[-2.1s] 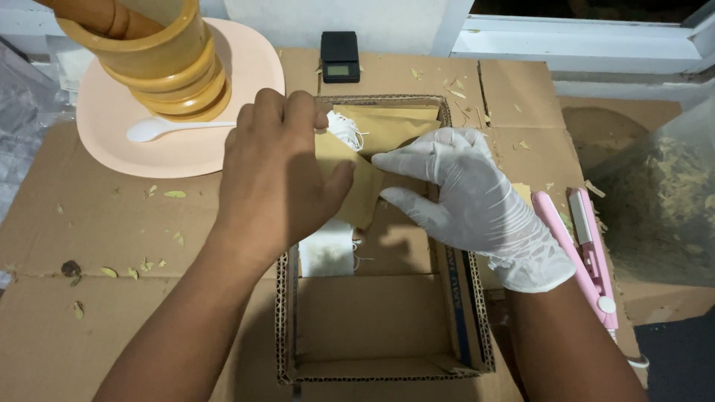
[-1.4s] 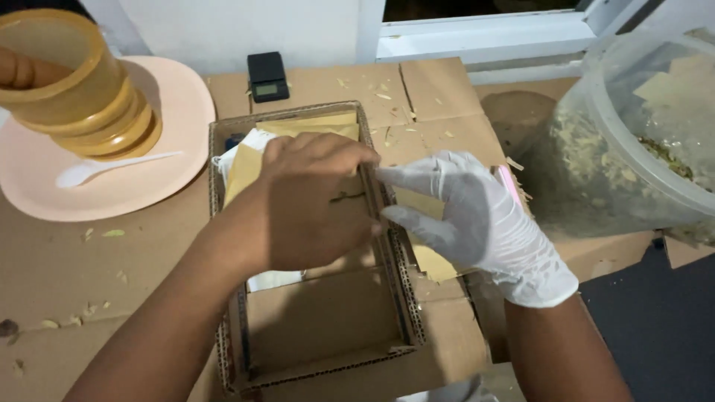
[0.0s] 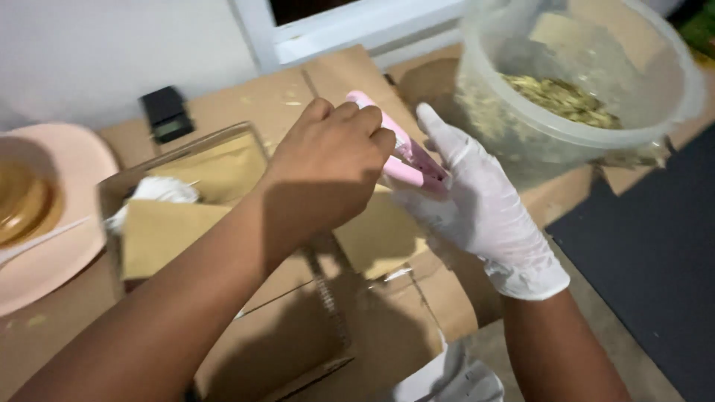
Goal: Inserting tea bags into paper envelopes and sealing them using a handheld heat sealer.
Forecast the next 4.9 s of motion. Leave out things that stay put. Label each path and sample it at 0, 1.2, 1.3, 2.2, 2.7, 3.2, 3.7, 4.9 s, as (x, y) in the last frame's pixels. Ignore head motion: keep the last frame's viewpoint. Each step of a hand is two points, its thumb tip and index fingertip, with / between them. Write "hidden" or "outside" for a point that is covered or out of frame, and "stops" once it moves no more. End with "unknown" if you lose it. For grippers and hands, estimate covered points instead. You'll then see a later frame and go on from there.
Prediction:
pink handheld heat sealer: (404, 156) (206, 175) (217, 177) (195, 190) (207, 186) (192, 194) (187, 196) (188, 201)
brown paper envelope: (170, 234) (233, 225) (213, 230) (214, 228) (221, 219) (232, 218) stops
left hand: (361, 153)/(370, 158) (162, 222)/(161, 202) (114, 228)/(150, 195) (136, 215)/(108, 215) (169, 218)/(118, 201) (177, 224)/(151, 200) (179, 223)/(150, 205) (193, 226)/(166, 195)
right hand: (401, 191)/(422, 116) (231, 198)/(197, 148) (238, 199)/(210, 159) (257, 197)/(178, 156) (240, 199)/(209, 164) (236, 210)/(195, 165) (232, 211)/(192, 170) (231, 210)/(186, 176)

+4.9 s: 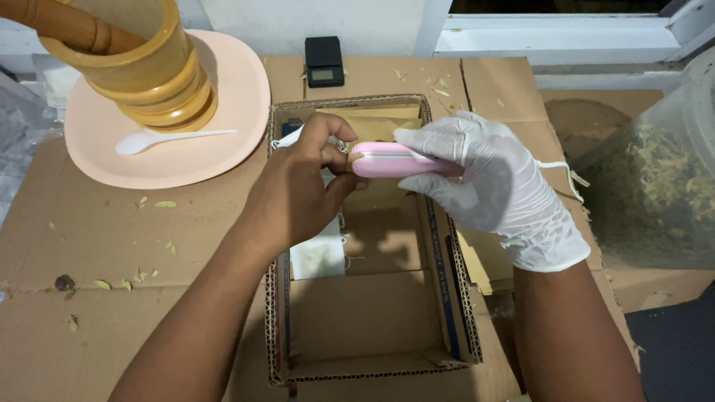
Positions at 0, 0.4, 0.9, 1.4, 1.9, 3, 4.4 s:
left hand: (358, 182)/(348, 143) (360, 181)/(354, 147) (367, 185)/(358, 196) (370, 182)/(364, 194) (367, 185)/(342, 200) (371, 198)/(334, 200) (369, 196)/(354, 192)
right hand: (405, 181)/(395, 135) (406, 173)/(400, 142) (408, 172)/(390, 152) (399, 185)/(400, 143) (396, 176)/(393, 146) (395, 171)/(391, 161) (392, 169)/(407, 184)

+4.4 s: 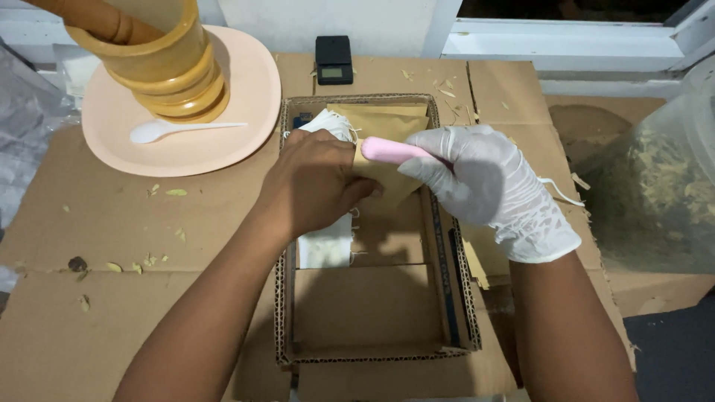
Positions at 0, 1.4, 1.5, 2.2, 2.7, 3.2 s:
right hand: (401, 160)/(414, 176) (404, 160)/(392, 160) (404, 160)/(392, 157) (405, 159)/(392, 159) stops

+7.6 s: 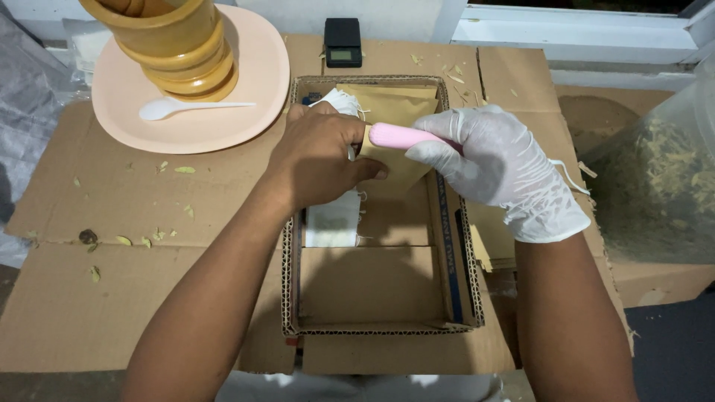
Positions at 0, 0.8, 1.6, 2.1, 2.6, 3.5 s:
pink handheld heat sealer: hidden hidden hidden (436, 118) (444, 103) (457, 103)
brown paper envelope: (397, 165) (397, 164) (397, 164) (400, 164) (410, 168) (424, 175)
left hand: (379, 169)/(374, 168) (379, 167)/(380, 160) (376, 170)/(378, 150) (384, 171)/(381, 131) (374, 163)/(384, 128) (392, 154)/(410, 152)

